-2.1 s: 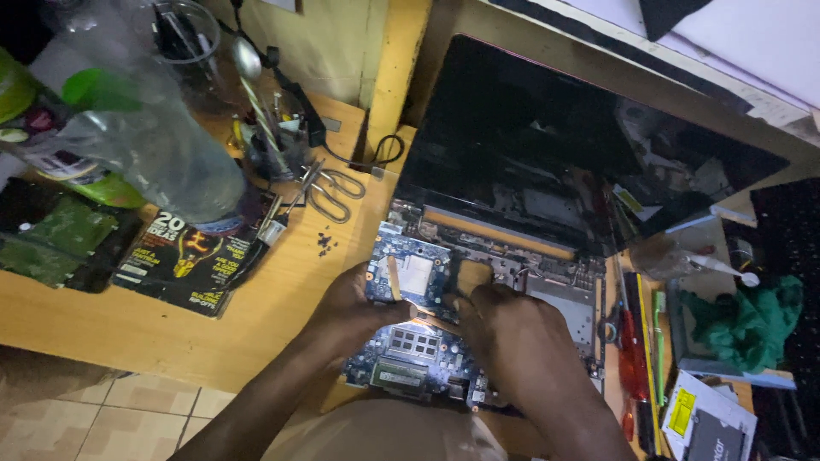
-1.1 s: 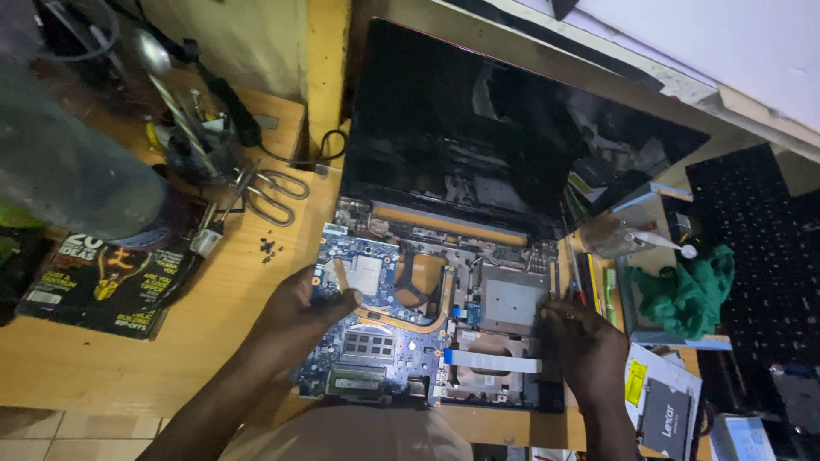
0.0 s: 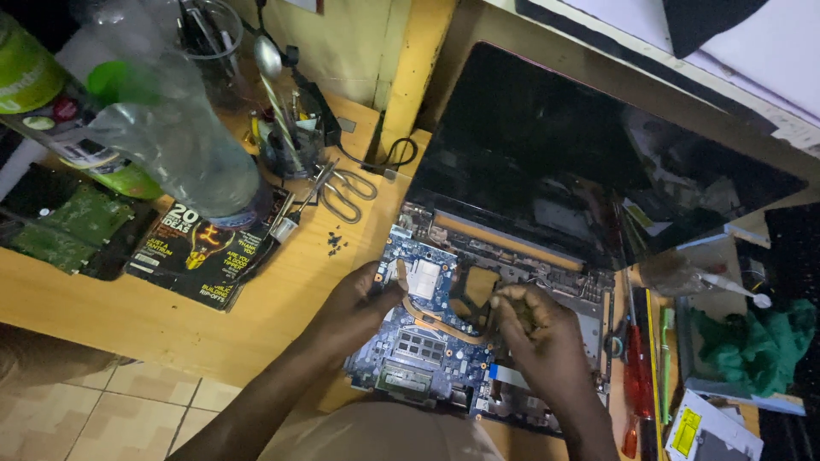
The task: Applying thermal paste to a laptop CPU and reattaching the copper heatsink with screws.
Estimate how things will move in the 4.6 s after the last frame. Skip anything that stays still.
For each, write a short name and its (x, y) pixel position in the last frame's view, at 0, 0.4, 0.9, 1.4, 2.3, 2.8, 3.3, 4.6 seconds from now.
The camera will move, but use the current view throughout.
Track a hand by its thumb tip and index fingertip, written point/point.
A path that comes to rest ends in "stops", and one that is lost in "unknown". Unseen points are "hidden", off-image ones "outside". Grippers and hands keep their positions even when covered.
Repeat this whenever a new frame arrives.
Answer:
small yellow-green precision screwdriver: (512, 311) (435, 283) (426, 279) (427, 278) (410, 339) (420, 321) (414, 319) (468, 336)
blue laptop motherboard: (424, 327) (419, 327) (417, 327) (417, 328) (410, 321) stops
copper heatsink pipe: (442, 327) (423, 319) (419, 318) (419, 319) (404, 299) (403, 293) (402, 286) (426, 316)
left hand: (406, 282)/(414, 275) (399, 279)/(411, 271) (399, 287)/(409, 269) (395, 286)/(403, 266) (399, 280)/(402, 262) (398, 282)/(404, 262) (400, 283)/(407, 282) (403, 279)/(406, 266)
right hand: (498, 306)/(489, 306) (428, 274)/(426, 261) (420, 280)/(418, 267) (417, 274)/(417, 260) (409, 336)/(401, 326) (408, 327)/(410, 330) (410, 325)/(414, 328) (458, 337)/(447, 327)

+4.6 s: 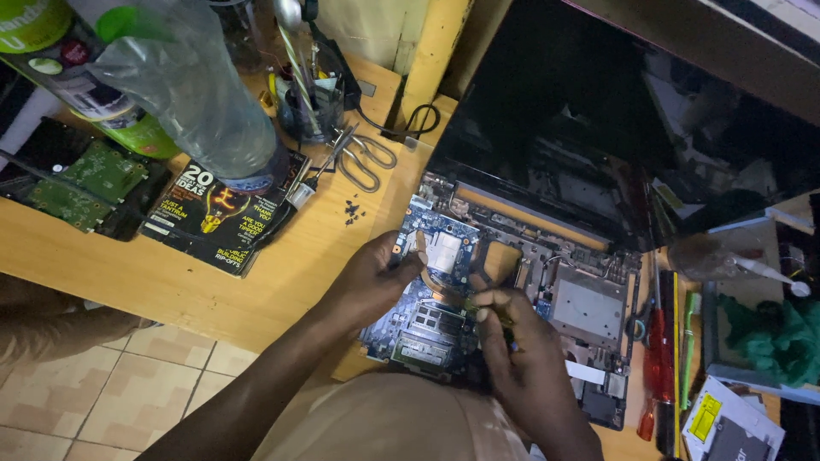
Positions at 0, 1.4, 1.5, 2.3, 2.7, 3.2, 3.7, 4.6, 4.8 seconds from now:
left hand: (426, 252)/(428, 240) (425, 253)/(434, 247) (426, 252)/(432, 251) (425, 253)/(431, 241) (425, 252)/(429, 252) (428, 257)/(431, 245) (422, 298)/(436, 241) (423, 291)/(428, 238) (420, 289)/(433, 234)

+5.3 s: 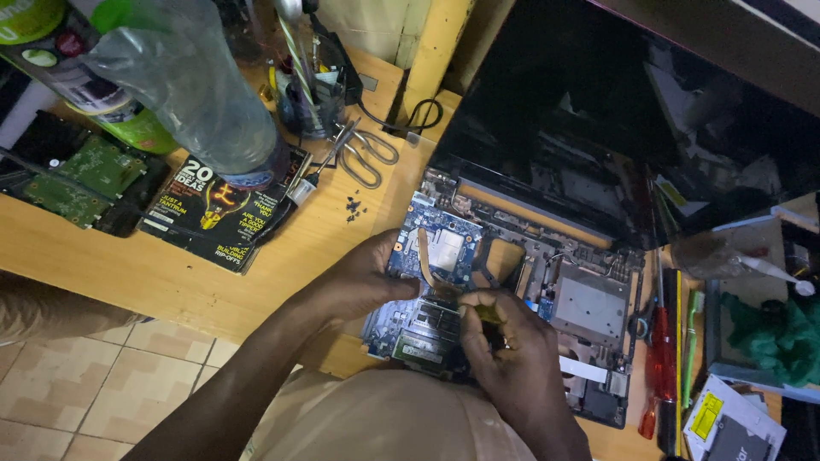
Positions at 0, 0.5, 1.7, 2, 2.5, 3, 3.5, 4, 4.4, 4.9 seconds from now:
small yellow-green precision screwdriver: (483, 314) (475, 313) (439, 309) (429, 301) (427, 300) hidden hidden hidden hidden hidden
copper heatsink pipe: (447, 292) (444, 290) (431, 286) (426, 279) stops
left hand: (423, 286)/(430, 231) (426, 291)/(429, 231) (417, 297)/(426, 236) (421, 293)/(437, 237) (417, 295)/(436, 236) (423, 295)/(437, 233) (422, 292)/(439, 240) (423, 296)/(441, 234) (424, 292)/(437, 239) (420, 297)/(438, 247)
right hand: (471, 316)/(463, 304) (462, 325)/(460, 302) (441, 316)/(446, 300) (436, 316)/(433, 278) (429, 312)/(433, 280) (443, 307)/(444, 296) (442, 308)/(428, 282) (438, 311)/(443, 307) (441, 316)/(444, 299) (441, 316)/(418, 253)

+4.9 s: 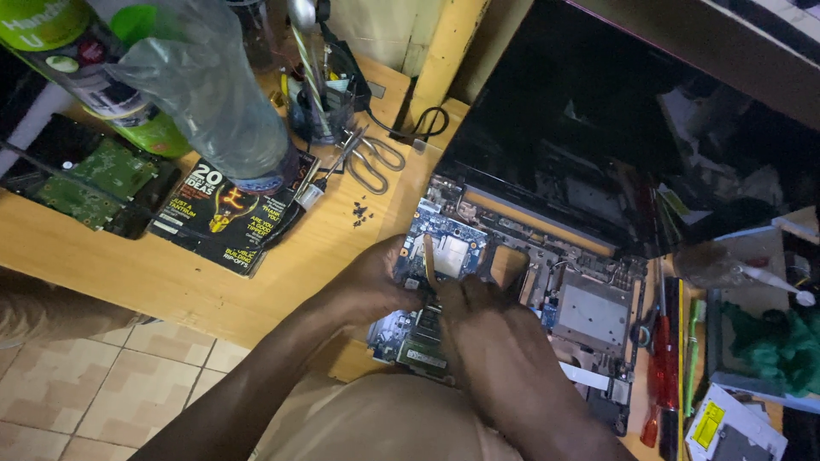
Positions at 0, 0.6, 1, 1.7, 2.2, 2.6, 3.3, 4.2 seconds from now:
blue laptop motherboard: (428, 298) (430, 298) (442, 301) (463, 306) stops
copper heatsink pipe: (434, 284) (434, 280) (454, 297) (485, 310) stops
left hand: (429, 303)/(446, 253) (446, 287)/(450, 244) (437, 249)/(440, 247) (444, 247)/(453, 256) (447, 249)/(448, 257) (444, 259)/(448, 250) (446, 249)/(447, 253) (443, 247)/(452, 254)
right hand: (450, 322)/(428, 260) (464, 329)/(440, 290) (487, 329)/(471, 298) (627, 368)/(623, 363) (619, 361)/(605, 367) (619, 354)/(612, 356) (603, 365)/(612, 364) (640, 360)/(639, 369)

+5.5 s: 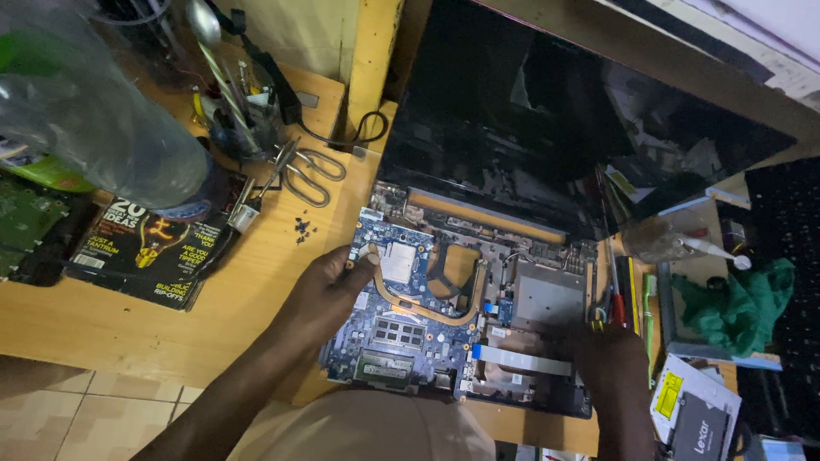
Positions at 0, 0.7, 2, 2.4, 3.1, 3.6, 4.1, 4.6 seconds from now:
small yellow-green precision screwdriver: (597, 325) (608, 313) (559, 302) (464, 273) (434, 268) stops
left hand: (376, 254)/(392, 264) (375, 252)/(385, 272) (376, 258)/(386, 251) (391, 286)/(356, 224) (390, 288)/(395, 278) stops
right hand: (576, 323)/(582, 351) (635, 300)/(611, 337) (589, 279)/(557, 294) (489, 249)/(461, 267) (456, 249)/(429, 262) (462, 248)/(434, 263) (454, 251)/(427, 260) (454, 254)/(430, 260)

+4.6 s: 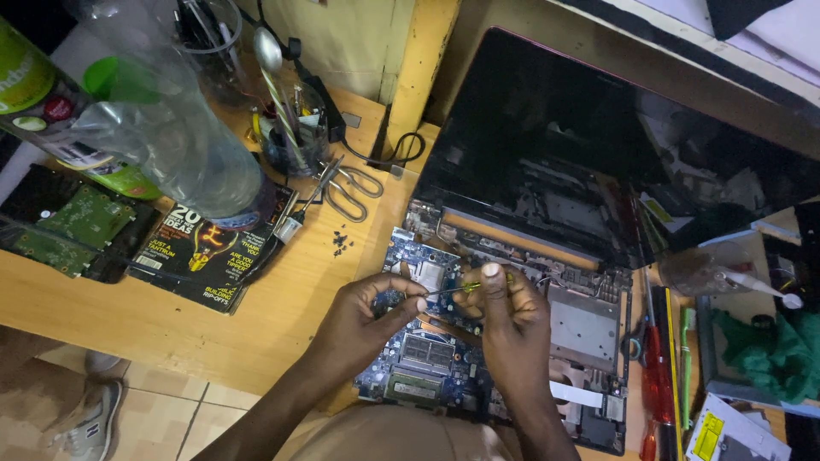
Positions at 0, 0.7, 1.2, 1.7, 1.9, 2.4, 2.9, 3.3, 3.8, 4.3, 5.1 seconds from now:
small yellow-green precision screwdriver: (469, 287) (469, 290) (468, 292) (479, 291) (485, 282) (473, 280) (473, 277) (471, 278) (474, 278) (475, 279) (469, 275)
right hand: (490, 273)/(464, 278) (487, 275)/(463, 282) (478, 290)/(462, 283) (485, 286)/(472, 288) (489, 282)/(483, 277) (475, 280)/(469, 279) (475, 279)/(469, 279) (476, 278)/(467, 280) (479, 277)/(471, 281) (480, 278)/(471, 279) (461, 292)/(455, 275)

